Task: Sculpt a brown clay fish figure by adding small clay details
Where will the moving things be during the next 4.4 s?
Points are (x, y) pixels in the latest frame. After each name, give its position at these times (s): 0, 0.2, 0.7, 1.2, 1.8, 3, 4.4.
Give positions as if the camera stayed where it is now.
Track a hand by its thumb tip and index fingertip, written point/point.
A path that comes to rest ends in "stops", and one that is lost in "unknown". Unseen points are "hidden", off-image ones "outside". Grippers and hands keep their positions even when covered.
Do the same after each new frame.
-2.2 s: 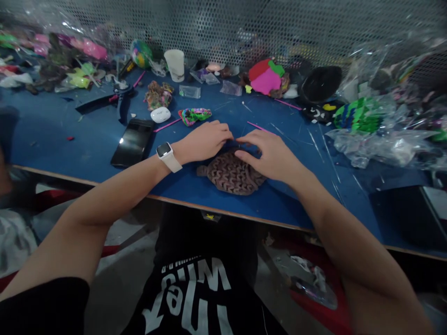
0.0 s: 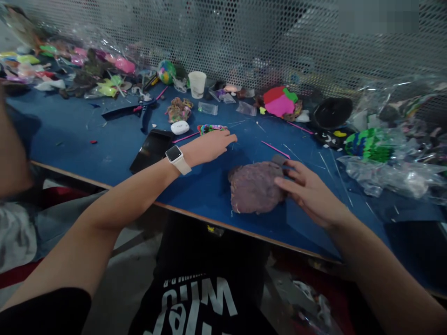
brown clay fish figure: (257, 187) (264, 195) (263, 201) (263, 193) (289, 168) (266, 197) (265, 210)
small brown clay piece: hidden hidden hidden (236, 150) (238, 149) (228, 146) hidden
left hand: (225, 149)/(234, 144) (225, 149)/(233, 146) (237, 158)/(247, 151) (237, 155)/(249, 147) (238, 154)/(250, 148) (236, 155)/(231, 153) (236, 146)/(244, 150)
right hand: (272, 180)/(274, 163) (294, 191)/(301, 188) (266, 228)/(246, 177) (258, 221)/(248, 178) (325, 155)/(289, 153) (302, 199)/(285, 179) (268, 246)/(287, 215)

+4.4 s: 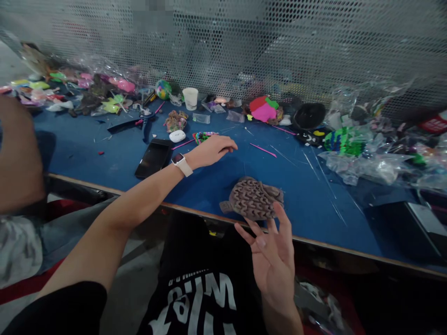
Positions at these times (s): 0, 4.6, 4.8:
left hand: (228, 148)/(236, 151) (221, 142)/(232, 136) (230, 144)/(243, 129)

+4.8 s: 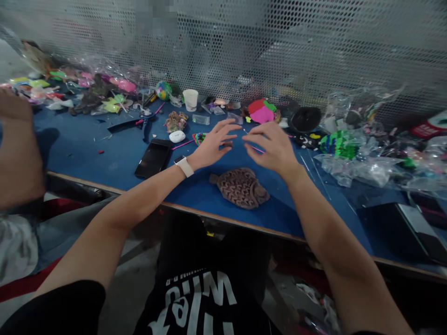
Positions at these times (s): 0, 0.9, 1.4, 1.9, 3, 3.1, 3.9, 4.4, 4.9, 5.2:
brown clay fish figure: (240, 188) (240, 188) (240, 188) (240, 188) (240, 188) (240, 188) (244, 168) (239, 140) (233, 137) (232, 136)
small brown clay piece: hidden (237, 148) (264, 141) (274, 134) hidden hidden hidden hidden hidden hidden
left hand: (229, 146)/(241, 131) (238, 152)/(237, 154) (230, 132)/(236, 129) (204, 105)/(233, 116) (222, 121)/(235, 139) (234, 140)/(238, 148) (246, 161)/(244, 154) (230, 130)/(227, 127) (225, 127)/(220, 123) (224, 127)/(221, 123)
right hand: (246, 142)/(240, 139) (238, 154)/(235, 151) (250, 138)/(249, 139) (279, 124)/(273, 131) (253, 137)/(255, 146) (250, 140)/(254, 150) (248, 143)/(242, 143) (268, 129)/(258, 136) unknown

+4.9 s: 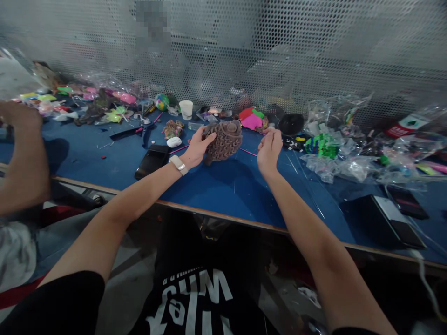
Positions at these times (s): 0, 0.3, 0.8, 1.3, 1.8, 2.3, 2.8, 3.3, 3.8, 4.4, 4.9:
brown clay fish figure: (223, 140) (222, 139) (229, 149) (227, 157) (231, 151) (234, 149) (233, 152) (233, 156) (233, 153) stops
left hand: (217, 132)/(213, 129) (216, 132)/(214, 129) (226, 151)/(233, 144) (223, 159)/(230, 153) (230, 156)/(229, 137) (231, 156)/(233, 140) (228, 158)/(234, 141) (229, 160)/(233, 138) (228, 154)/(229, 132) (228, 155)/(230, 136) (230, 151)/(223, 148)

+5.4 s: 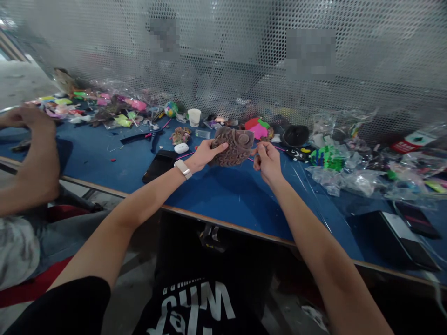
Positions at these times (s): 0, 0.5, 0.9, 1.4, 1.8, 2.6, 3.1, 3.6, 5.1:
brown clay fish figure: (232, 147) (231, 149) (234, 154) (239, 154) (239, 153) (238, 153) (239, 161) (237, 149) (234, 179)
left hand: (230, 144)/(226, 147) (231, 146)/(226, 147) (232, 152)/(229, 147) (232, 156)/(230, 148) (230, 156)/(230, 150) (223, 152)/(233, 154) (229, 157)/(234, 161) (223, 141)/(224, 140) (231, 154)/(232, 149)
right hand: (255, 143)/(256, 147) (251, 147)/(249, 152) (255, 147)/(253, 153) (271, 135)/(267, 136) (262, 141)/(263, 142) (254, 145)/(259, 157) (245, 154)/(261, 159) (245, 151)/(262, 155) (252, 148)/(255, 163)

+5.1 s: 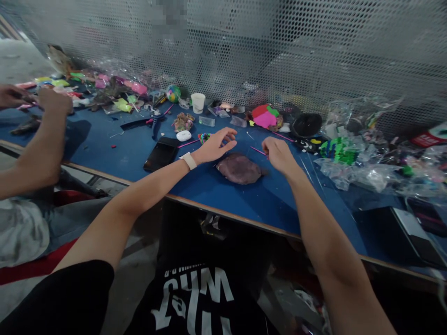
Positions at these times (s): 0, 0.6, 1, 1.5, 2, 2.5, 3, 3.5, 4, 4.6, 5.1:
small brown clay piece: hidden (243, 146) (240, 146) (239, 151) (241, 145) (242, 145) (245, 145) (241, 152) stops
left hand: (237, 143)/(238, 137) (240, 152)/(248, 148) (241, 149)/(245, 147) (241, 155)/(252, 149) (240, 147)/(245, 147) (238, 146)/(246, 144) (241, 151)/(249, 143) (241, 153)/(247, 151) (241, 153)/(242, 154) stops
right hand: (260, 136)/(261, 152) (236, 150)/(244, 136) (241, 149)/(246, 135) (239, 153)/(246, 139) (240, 148)/(244, 142) (240, 150)/(243, 142) (240, 147)/(246, 149) (236, 154)/(237, 153) (234, 156)/(235, 155) (234, 155)/(233, 153) (234, 157)/(234, 157)

